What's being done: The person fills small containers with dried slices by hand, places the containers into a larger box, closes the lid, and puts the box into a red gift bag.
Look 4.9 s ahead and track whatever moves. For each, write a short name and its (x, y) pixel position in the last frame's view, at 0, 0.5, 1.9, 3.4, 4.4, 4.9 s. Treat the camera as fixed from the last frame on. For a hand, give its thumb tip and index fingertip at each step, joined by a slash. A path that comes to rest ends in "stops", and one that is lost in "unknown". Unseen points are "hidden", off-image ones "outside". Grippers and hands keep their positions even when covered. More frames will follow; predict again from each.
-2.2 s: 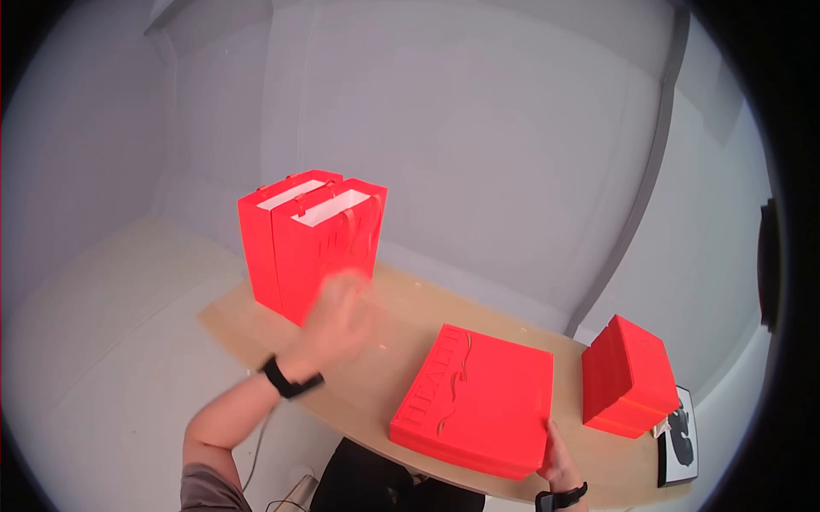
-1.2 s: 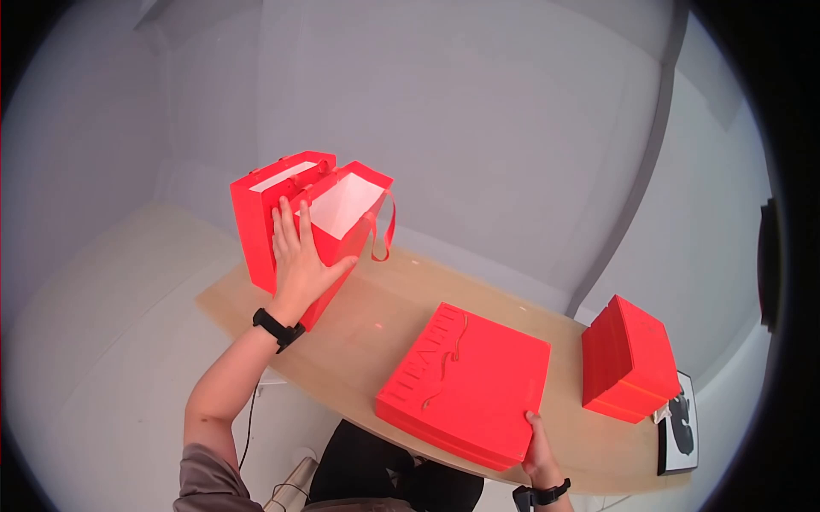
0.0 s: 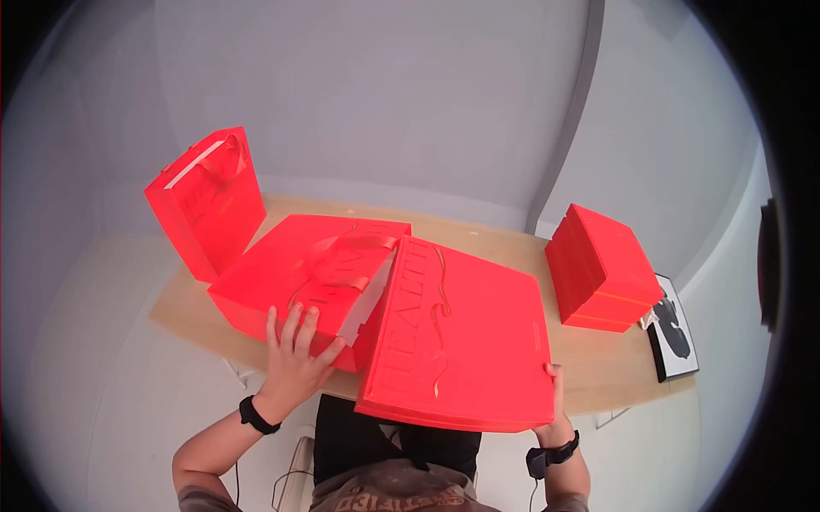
red gift bag: (311, 284) (310, 296) (332, 309) (433, 285) (451, 293) (453, 292)
red embossed gift box: (461, 335) (447, 337) (442, 323) (548, 285) hidden hidden
left hand: (329, 360)/(343, 334) (325, 372)/(349, 360) (257, 309)/(253, 305) (334, 328)/(341, 309) (375, 347)/(361, 315) (390, 372)/(387, 341)
right hand: (549, 361)/(518, 355) (538, 354)/(511, 349) (515, 344)/(504, 328) (574, 312)/(566, 285) (519, 296)/(513, 274) (504, 280)/(502, 252)

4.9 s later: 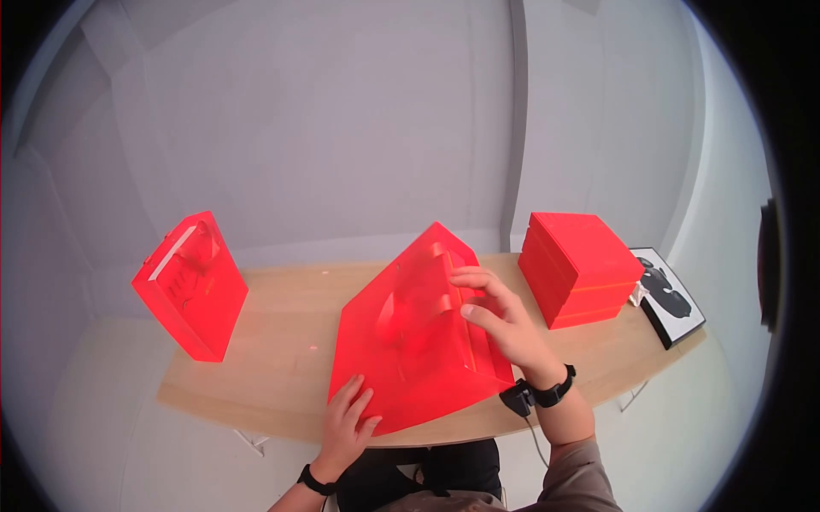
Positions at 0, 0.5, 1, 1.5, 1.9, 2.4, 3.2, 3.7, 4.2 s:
red gift bag: (416, 333) (391, 327) (327, 325) (304, 312) (262, 291) stops
red embossed gift box: hidden (398, 317) (323, 313) (299, 294) (255, 265) (258, 259) (250, 257) stops
left hand: (381, 415)/(372, 388) (340, 411)/(333, 392) (348, 425)/(292, 404) (334, 394)/(266, 370) (281, 354)/(224, 328) (308, 367)/(281, 353) (336, 321)/(343, 327) (346, 322)/(351, 330) (345, 324)/(351, 331)
right hand: (457, 313)/(452, 287) (497, 293)/(494, 269) (483, 307)/(478, 305) (488, 315)/(483, 315) (493, 315)/(489, 316) (490, 315)/(485, 317) (493, 314)/(488, 316) (492, 315)/(488, 317) (497, 311)/(498, 318)

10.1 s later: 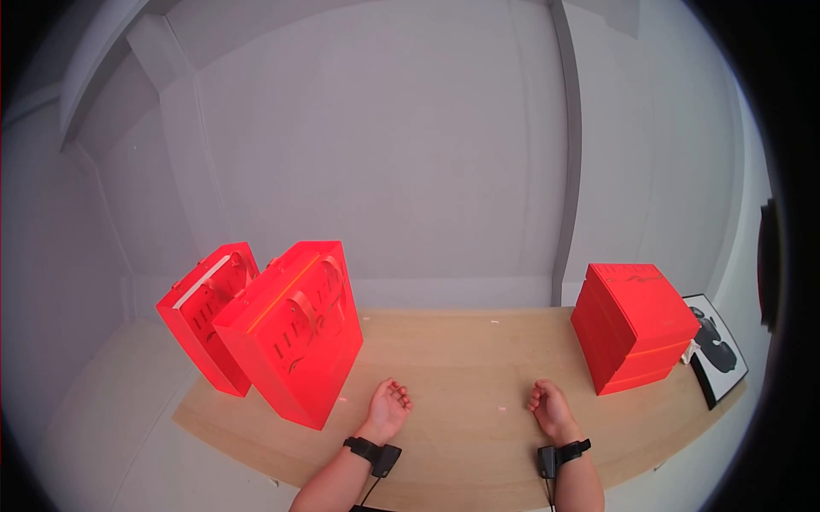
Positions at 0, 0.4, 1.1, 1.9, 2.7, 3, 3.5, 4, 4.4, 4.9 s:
red gift bag: (292, 334) (292, 334) (292, 334) (296, 335) (329, 353) (375, 383) (399, 412) (404, 413) stops
red embossed gift box: (282, 296) (282, 296) (282, 296) (287, 297) (330, 339) (398, 382) hidden hidden hidden hidden
left hand: (392, 378)/(395, 387) (391, 379)/(394, 387) (386, 376)/(390, 383) (288, 384)/(224, 361) (318, 438)/(249, 395) (354, 465)/(323, 433) (391, 484)/(418, 470) (399, 483)/(436, 479) (392, 495)/(400, 476) (295, 429)/(312, 425)
right hand: (540, 381)/(539, 386) (540, 381)/(539, 387) (539, 380)/(539, 387) (541, 378)/(540, 384) (485, 409)/(477, 406) (479, 425)/(470, 398) (475, 438)/(478, 422) (474, 428)/(448, 437) (468, 432)/(449, 428) (472, 450)/(466, 427)

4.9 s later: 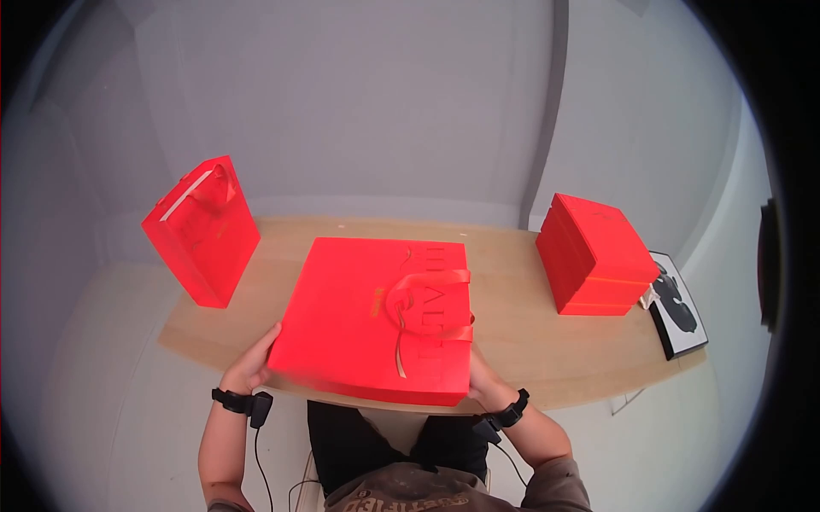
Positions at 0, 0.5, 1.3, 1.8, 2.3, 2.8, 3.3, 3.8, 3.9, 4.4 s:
red gift bag: (374, 317) (365, 313) (315, 325) (250, 297) (268, 291) (295, 291) (321, 292) (349, 294) (342, 294) (250, 287)
red embossed gift box: hidden (468, 333) (455, 327) (489, 310) (473, 299) stops
left hand: (278, 323)/(292, 321) (276, 329)/(290, 323) (232, 338)/(242, 325) (175, 346)/(191, 337) (200, 353)/(223, 340) (223, 350)/(248, 338) unknown
right hand: (442, 338)/(436, 320) (466, 334)/(467, 312) (528, 342)/(516, 324) (556, 335)/(537, 328) (537, 313)/(520, 312) (530, 301)/(513, 304) (490, 333)/(481, 311) (385, 363)/(376, 326) (384, 368)/(371, 328) (361, 378)/(336, 347)

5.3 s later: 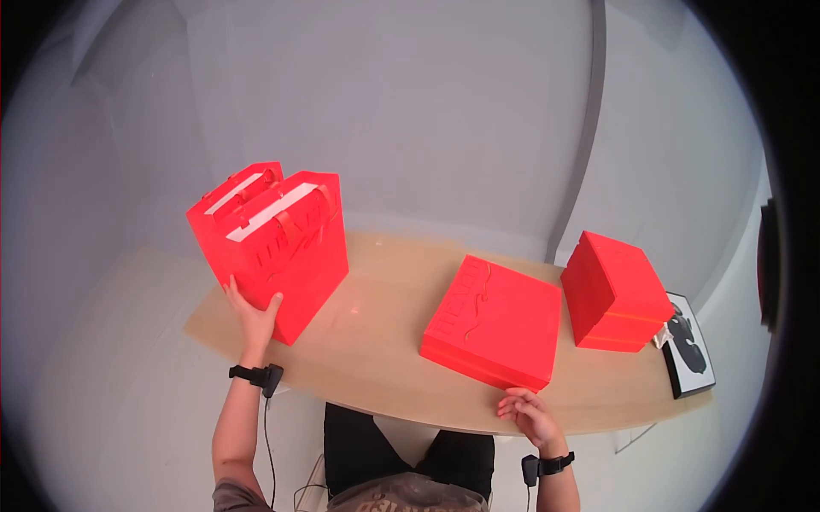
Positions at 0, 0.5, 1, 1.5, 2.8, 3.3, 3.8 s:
red gift bag: (284, 259) (283, 251) (275, 241) stops
red embossed gift box: (495, 323) (495, 323) (495, 323) (499, 321) (407, 324) stops
left hand: (277, 297)/(231, 274) (279, 285)/(228, 269) (310, 300)/(267, 279) (441, 322)/(438, 311) (343, 327)/(341, 312) (342, 332)/(342, 314) (346, 346)/(343, 315)
right hand: (517, 403)/(508, 391) (524, 401)/(512, 392) (550, 402)/(543, 394) (547, 365)/(548, 352) (494, 377)/(480, 370) (453, 343)/(461, 329) (457, 343)/(467, 323)

